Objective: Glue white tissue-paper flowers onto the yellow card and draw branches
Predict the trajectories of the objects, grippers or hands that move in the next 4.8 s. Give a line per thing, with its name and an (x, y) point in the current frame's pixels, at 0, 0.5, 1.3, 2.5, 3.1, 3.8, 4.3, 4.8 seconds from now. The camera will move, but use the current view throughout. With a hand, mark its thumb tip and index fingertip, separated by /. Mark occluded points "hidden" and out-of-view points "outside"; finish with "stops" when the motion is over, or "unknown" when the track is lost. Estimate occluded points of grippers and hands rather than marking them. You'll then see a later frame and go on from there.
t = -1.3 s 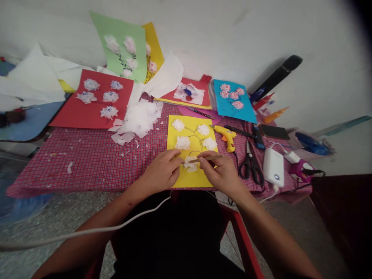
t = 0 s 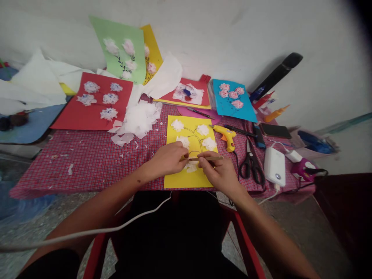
wooden craft stick: (201, 159) (212, 159) (217, 173) stops
yellow hot glue gun: (226, 135) (226, 135) (226, 135) (243, 148) (212, 154) (205, 155) stops
right hand: (201, 159)/(196, 162) (214, 161)/(209, 158) (230, 167)/(224, 161) (233, 156)/(232, 159) (208, 166)/(217, 170) (203, 164)/(215, 169) (202, 166)/(216, 171) (202, 165)/(212, 170)

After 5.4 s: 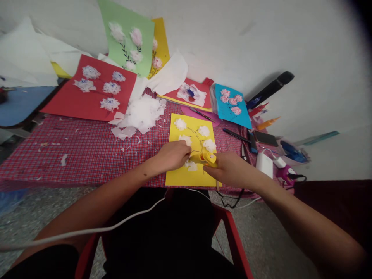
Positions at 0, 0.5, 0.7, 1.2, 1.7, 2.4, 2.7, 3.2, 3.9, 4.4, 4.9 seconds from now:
wooden craft stick: (217, 183) (217, 183) (217, 183) (217, 183) (217, 183) (217, 183) (217, 183) (217, 183) (220, 164) (222, 181) (210, 180)
yellow hot glue gun: (205, 158) (222, 154) (239, 155) (234, 162) (222, 162) (237, 144) (232, 144) (230, 145) (232, 147) stops
small white tissue piece: hidden hidden hidden hidden hidden hidden hidden hidden (149, 137) (171, 154) (184, 163)
left hand: (189, 154)/(186, 157) (188, 154)/(186, 157) (188, 155)/(185, 158) (188, 155)/(185, 158) (187, 154)/(185, 157) (188, 156)/(185, 158) (188, 155)/(186, 158) (142, 144)/(143, 146) (149, 136)/(145, 138) (174, 157)/(172, 151) (185, 163)/(184, 162)
right hand: (205, 166)/(210, 170) (218, 165)/(221, 169) (233, 161)/(231, 168) (228, 168)/(237, 182) (218, 169)/(218, 172) (233, 145)/(234, 150) (231, 144)/(230, 150) (231, 155)/(230, 155) (216, 168)/(218, 168) (220, 176)/(217, 167) (203, 183)/(199, 176)

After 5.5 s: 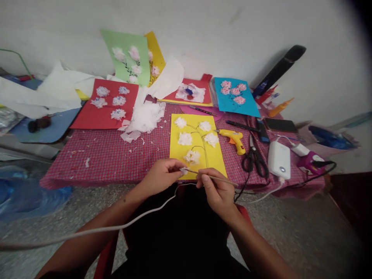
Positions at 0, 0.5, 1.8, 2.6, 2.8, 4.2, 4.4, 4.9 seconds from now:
wooden craft stick: (208, 177) (198, 135) (193, 143) (239, 160) (240, 164) (247, 168) (247, 169) (244, 168)
small white tissue piece: (184, 171) (192, 156) stops
left hand: (185, 173)/(188, 171) (191, 152)/(191, 154) (183, 153)/(187, 153) (172, 154)/(178, 150) (167, 161)/(171, 160) (175, 165)/(174, 149) (171, 165)/(171, 151) (166, 164)/(173, 156)
right hand: (203, 178)/(198, 173) (196, 140)/(196, 146) (191, 148)/(196, 153) (227, 157)/(224, 152) (230, 162)/(228, 159) (236, 162)/(233, 160) (236, 162)/(234, 159) (232, 161)/(229, 158)

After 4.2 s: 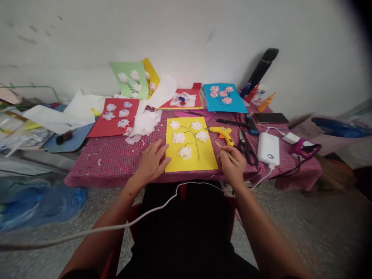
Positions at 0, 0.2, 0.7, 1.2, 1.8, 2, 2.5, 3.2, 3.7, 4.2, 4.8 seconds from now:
left hand: (169, 159)/(168, 146) (166, 158)/(166, 148) (162, 158)/(168, 152) (165, 163)/(171, 160) (168, 159)/(170, 160) (160, 155)/(159, 157) (163, 157)/(166, 151) (165, 162)/(167, 160) (164, 160)/(164, 162) (160, 155)/(161, 158) (159, 155)/(162, 156)

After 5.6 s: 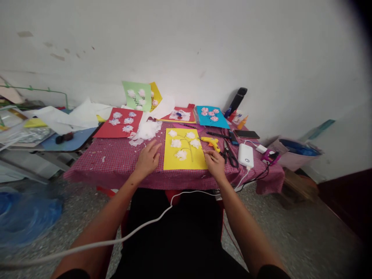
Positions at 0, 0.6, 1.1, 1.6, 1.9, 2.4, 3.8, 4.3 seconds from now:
left hand: (158, 153)/(162, 144) (158, 155)/(158, 142) (159, 155)/(160, 148) (159, 156)/(160, 149) (160, 155)/(160, 150) stops
right hand: (206, 154)/(204, 154) (208, 155)/(207, 151) (209, 154)/(207, 152) (209, 154)/(207, 152) (209, 154)/(207, 152) (213, 150)/(210, 148) (204, 154)/(206, 144) (204, 155)/(204, 148)

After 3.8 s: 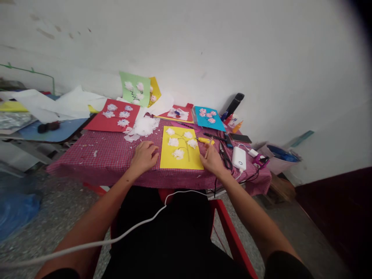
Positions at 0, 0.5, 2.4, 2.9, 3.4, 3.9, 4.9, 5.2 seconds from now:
black pen: (185, 125) (185, 125) (185, 121) (208, 154) (208, 152) (213, 155) (226, 149) (207, 162)
left hand: (157, 153)/(158, 150) (157, 153)/(158, 150) (161, 154)/(164, 151) (168, 172)/(174, 163) (167, 176)/(173, 162) (168, 166)/(171, 165) (179, 170)/(176, 176) (170, 166)/(171, 165)
right hand: (201, 154)/(204, 144) (200, 155)/(201, 149) (186, 125)/(187, 124) (208, 156)/(207, 153) (208, 156)/(207, 153) (211, 157)/(206, 153) (220, 152)/(220, 162) (202, 164)/(201, 160)

